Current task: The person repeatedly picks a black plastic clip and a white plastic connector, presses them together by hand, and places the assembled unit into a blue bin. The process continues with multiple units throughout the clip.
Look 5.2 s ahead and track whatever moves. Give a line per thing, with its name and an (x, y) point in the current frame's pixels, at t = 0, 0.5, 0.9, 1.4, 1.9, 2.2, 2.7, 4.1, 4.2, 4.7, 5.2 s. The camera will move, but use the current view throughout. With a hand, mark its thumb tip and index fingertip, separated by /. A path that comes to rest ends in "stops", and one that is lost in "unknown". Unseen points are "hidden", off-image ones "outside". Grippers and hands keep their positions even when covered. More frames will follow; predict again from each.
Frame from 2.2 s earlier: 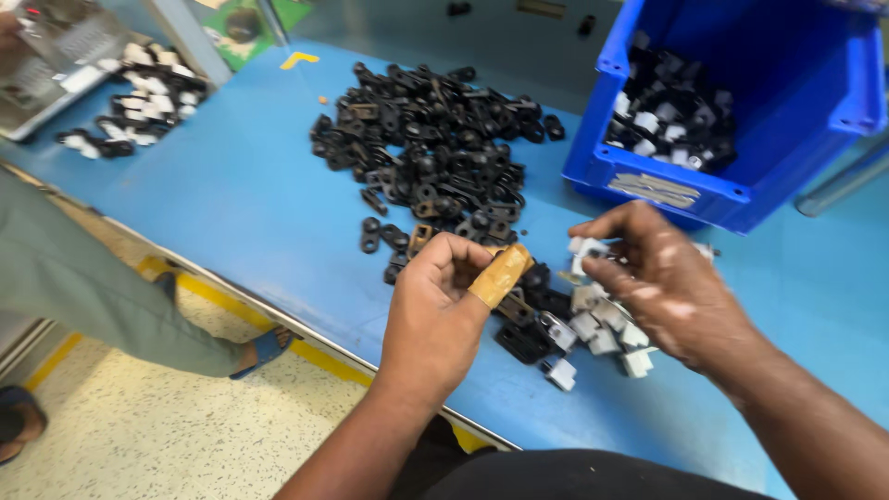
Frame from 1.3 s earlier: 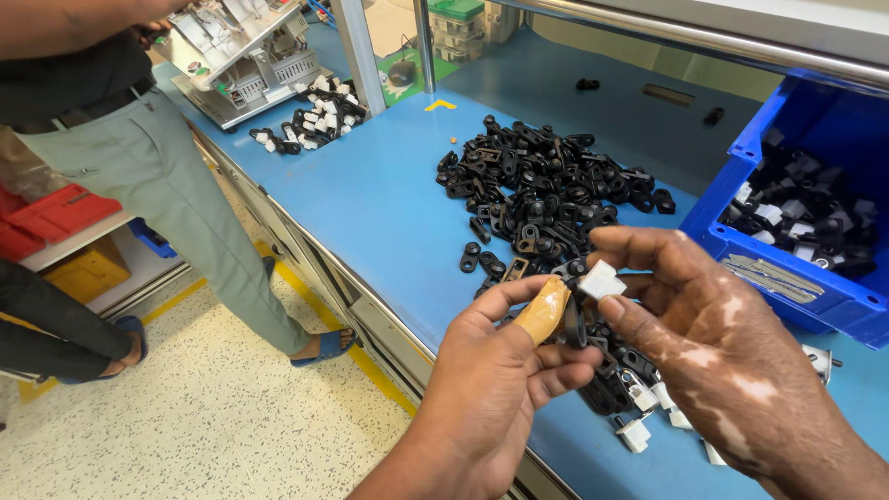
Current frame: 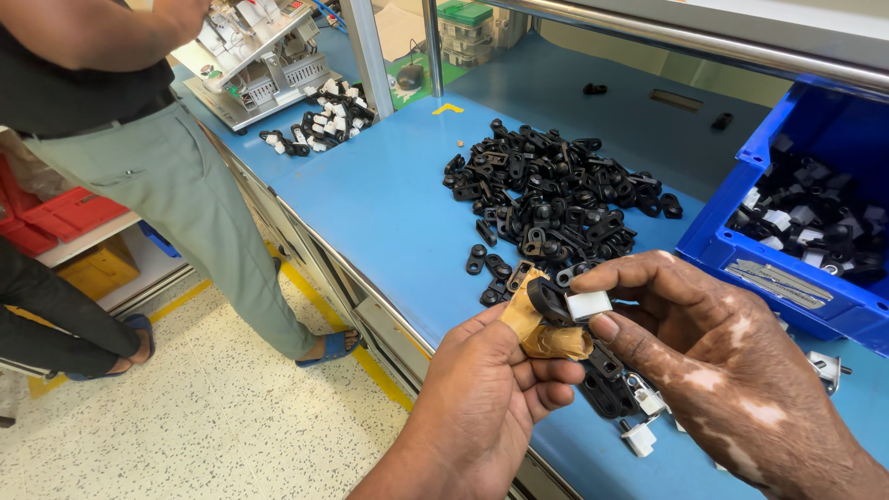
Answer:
white plastic connector: (588, 304) (594, 305) (591, 309) (583, 324) (591, 314) (587, 316) (585, 322) (583, 347) (581, 346) (574, 346) (572, 346)
black plastic clip: (549, 301) (554, 303) (551, 307) (543, 327) (552, 316) (548, 318) (541, 317) (550, 346) (547, 344) (539, 342) (537, 342)
left hand: (532, 325)/(562, 311) (535, 316)/(567, 310) (528, 328)/(561, 312) (522, 336)/(552, 331) (530, 332)/(563, 321) (525, 340)/(561, 326) (520, 336)/(559, 338) (533, 353)/(563, 346) (529, 353)/(558, 347) (520, 359)/(550, 342) (521, 359)/(553, 348)
right hand: (600, 329)/(592, 301) (596, 327)/(586, 293) (596, 328)/(583, 297) (590, 346)/(581, 313) (608, 341)/(599, 305) (603, 342)/(583, 302) (603, 345)/(594, 304) (606, 373)/(593, 334) (602, 370)/(587, 332) (596, 371)/(581, 333) (594, 369)/(581, 333)

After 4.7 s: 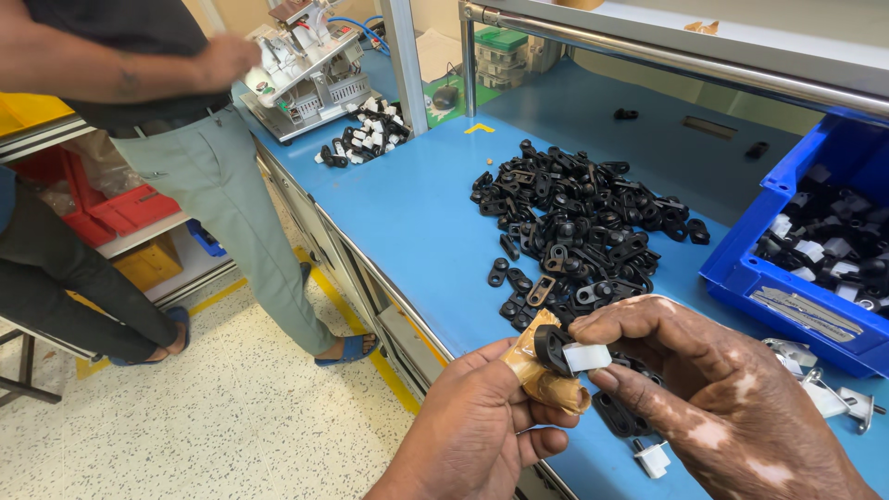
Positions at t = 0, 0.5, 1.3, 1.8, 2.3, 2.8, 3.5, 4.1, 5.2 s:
black plastic clip: (551, 350) (549, 350) (546, 356) (546, 357) (548, 358) (548, 360) (548, 366) (546, 368) (560, 363)
left hand: (532, 364)/(563, 351) (533, 364)/(565, 357) (527, 371)/(566, 363) (528, 380)/(563, 361) (530, 377)/(563, 365) (532, 378)/(564, 367) (527, 377)/(566, 370) (525, 381)/(564, 374) (540, 366)/(576, 367)
right hand: (606, 382)/(593, 345) (605, 382)/(594, 346) (608, 388)/(596, 354) (603, 386)/(593, 354) (608, 388)/(597, 357) (605, 390)/(595, 357) (604, 392)/(593, 362) (607, 397)/(595, 368) (618, 393)/(607, 359)

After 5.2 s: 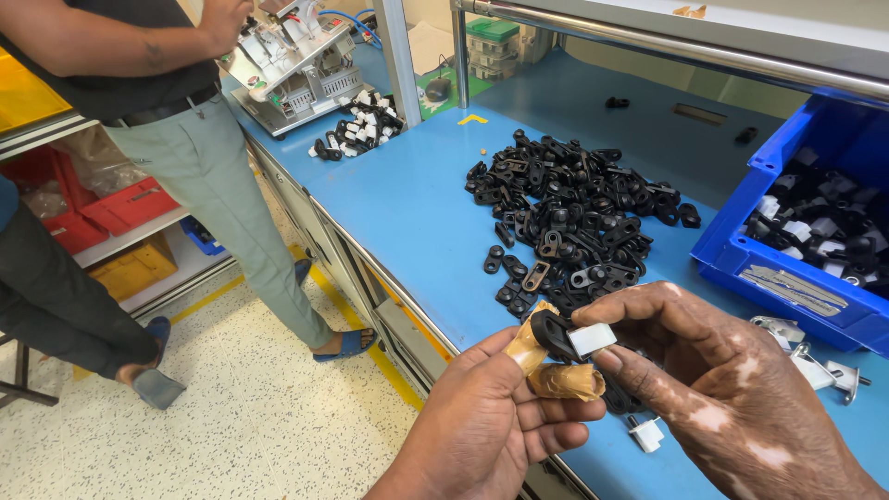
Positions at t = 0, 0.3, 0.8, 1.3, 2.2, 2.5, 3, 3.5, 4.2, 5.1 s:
white plastic connector: (592, 337) (599, 346) (628, 348) (662, 305) (695, 283) (699, 282) (738, 280) (853, 291) outside outside
black plastic clip: (553, 335) (559, 343) (595, 355) (630, 310) (647, 325) (650, 320) (684, 321) hidden hidden outside
left hand: (533, 337)/(568, 339) (538, 341)/(575, 352) (563, 351)/(587, 345) (635, 355)/(645, 307) (630, 297)/(634, 268) (646, 258)/(646, 236) (671, 278)/(664, 251) (762, 284)/(745, 263) outside outside
right hand: (609, 362)/(598, 331) (621, 375)/(612, 343) (643, 371)/(630, 335) (669, 327)/(664, 292) (679, 319)/(713, 259) (684, 320)/(711, 255) (710, 314)/(767, 271) (806, 322)/(875, 284) outside outside

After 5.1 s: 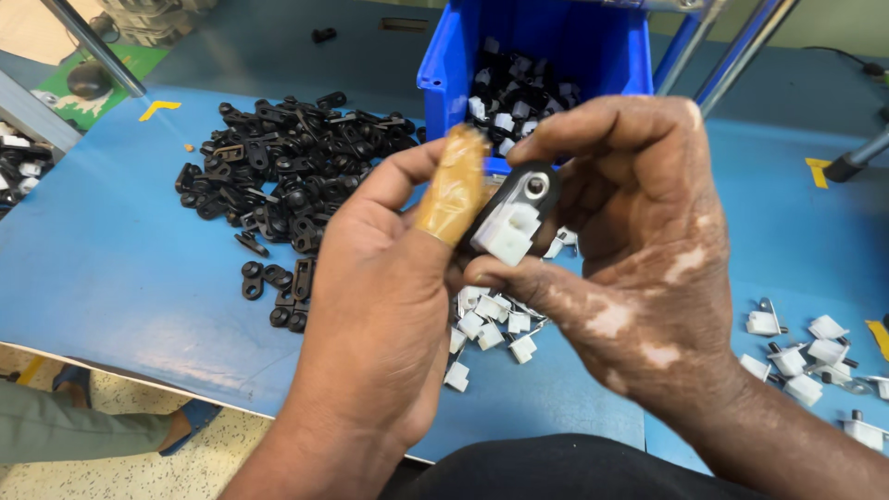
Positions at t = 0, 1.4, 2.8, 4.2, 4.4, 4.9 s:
white plastic connector: (508, 232) (534, 273) hidden hidden hidden hidden
black plastic clip: (517, 194) (528, 235) hidden hidden hidden hidden
white plastic connector: hidden hidden (502, 281) (457, 241) (456, 235) (451, 253)
black plastic clip: hidden hidden hidden (453, 309) (441, 297) (435, 290)
left hand: (471, 170)/(479, 150) (478, 313)/(514, 305) (391, 324)/(401, 282) (427, 282)/(429, 243) (438, 291)/(419, 222) (399, 277)/(414, 251)
right hand: (486, 284)/(571, 135) (504, 323)/(548, 210) (485, 296)/(494, 270) (455, 265)/(447, 226) (461, 260)/(456, 227) (438, 292)/(452, 224)

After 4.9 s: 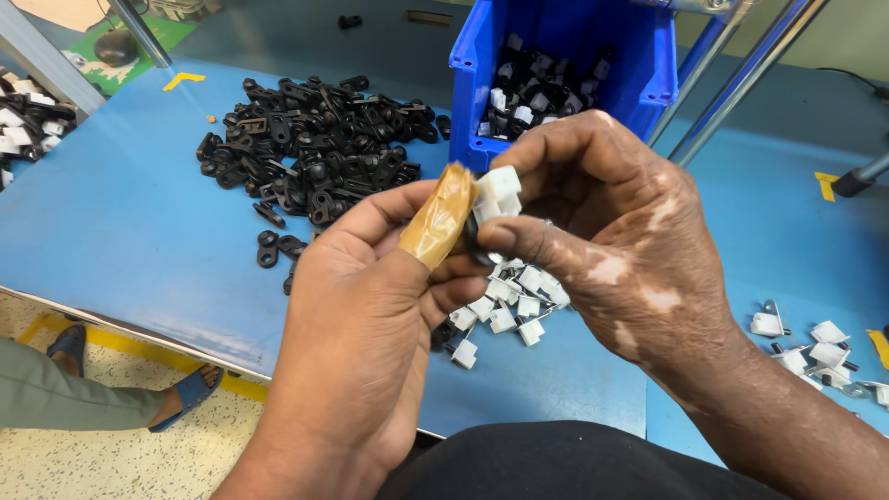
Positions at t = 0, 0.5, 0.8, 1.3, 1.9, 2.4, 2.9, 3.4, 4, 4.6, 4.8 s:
white plastic connector: (497, 194) (523, 170) (559, 143) (633, 129) (571, 167) (545, 243) (589, 242) (630, 240) (509, 230) (503, 196) (487, 201)
black plastic clip: (474, 236) (482, 212) (498, 203) (548, 140) (509, 149) (502, 256) (569, 220) (607, 214) (502, 247) (525, 227) (514, 235)
left hand: (439, 223)/(450, 206) (461, 185)/(453, 167) (492, 142)/(479, 116) (501, 110)/(501, 107) (481, 150)/(465, 108) (516, 193)/(497, 145) (558, 187)/(564, 141) (557, 189)/(562, 161) (457, 210)/(497, 211) (482, 230)/(486, 186) (459, 230)/(484, 184)
right hand: (483, 231)/(499, 168) (510, 218)/(555, 144) (521, 183)/(584, 107) (558, 155)/(597, 104) (517, 185)/(545, 150) (500, 299)/(546, 208) (541, 322)/(626, 192) (574, 330)/(661, 195) (533, 254)/(513, 205) (507, 257)/(524, 220) (494, 264)/(520, 231)

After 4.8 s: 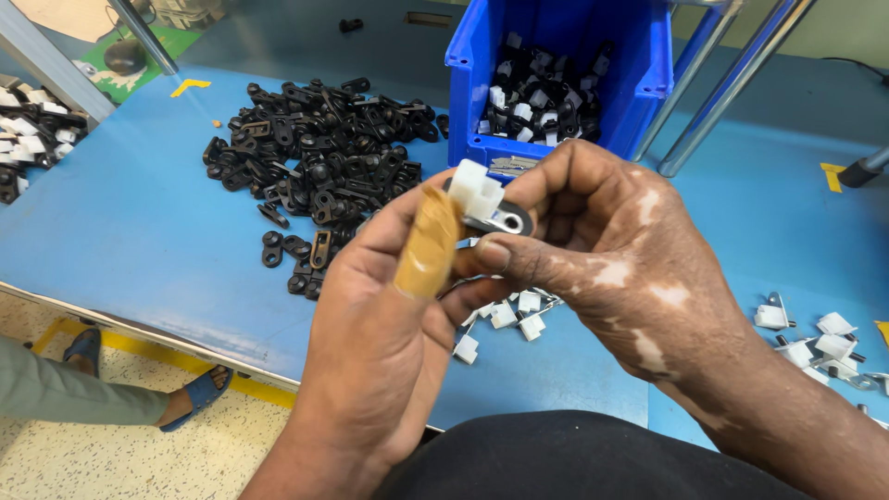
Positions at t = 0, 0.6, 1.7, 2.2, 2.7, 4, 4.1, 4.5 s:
white plastic connector: (475, 190) (537, 101) hidden hidden hidden hidden hidden hidden
black plastic clip: (501, 222) (551, 121) hidden hidden hidden hidden hidden hidden
white plastic connector: hidden hidden (447, 236) (426, 207) (414, 220) (431, 185) (447, 164) (478, 118)
black plastic clip: hidden hidden (365, 258) (409, 253) (389, 226) (411, 223) (421, 205) (445, 139)
left hand: (444, 216)/(471, 173) (457, 331)/(453, 315) (372, 283)/(382, 233) (376, 243)/(394, 213) (372, 231)/(397, 230) (394, 199)/(394, 176) (384, 195)/(393, 159) (418, 120)/(424, 126)
right hand: (484, 252)/(510, 220) (564, 181)/(592, 118) (440, 240)/(433, 230) (428, 231)/(420, 206) (430, 235)/(410, 201) (427, 212)/(450, 168) (432, 201)/(458, 148) (451, 145)/(504, 98)

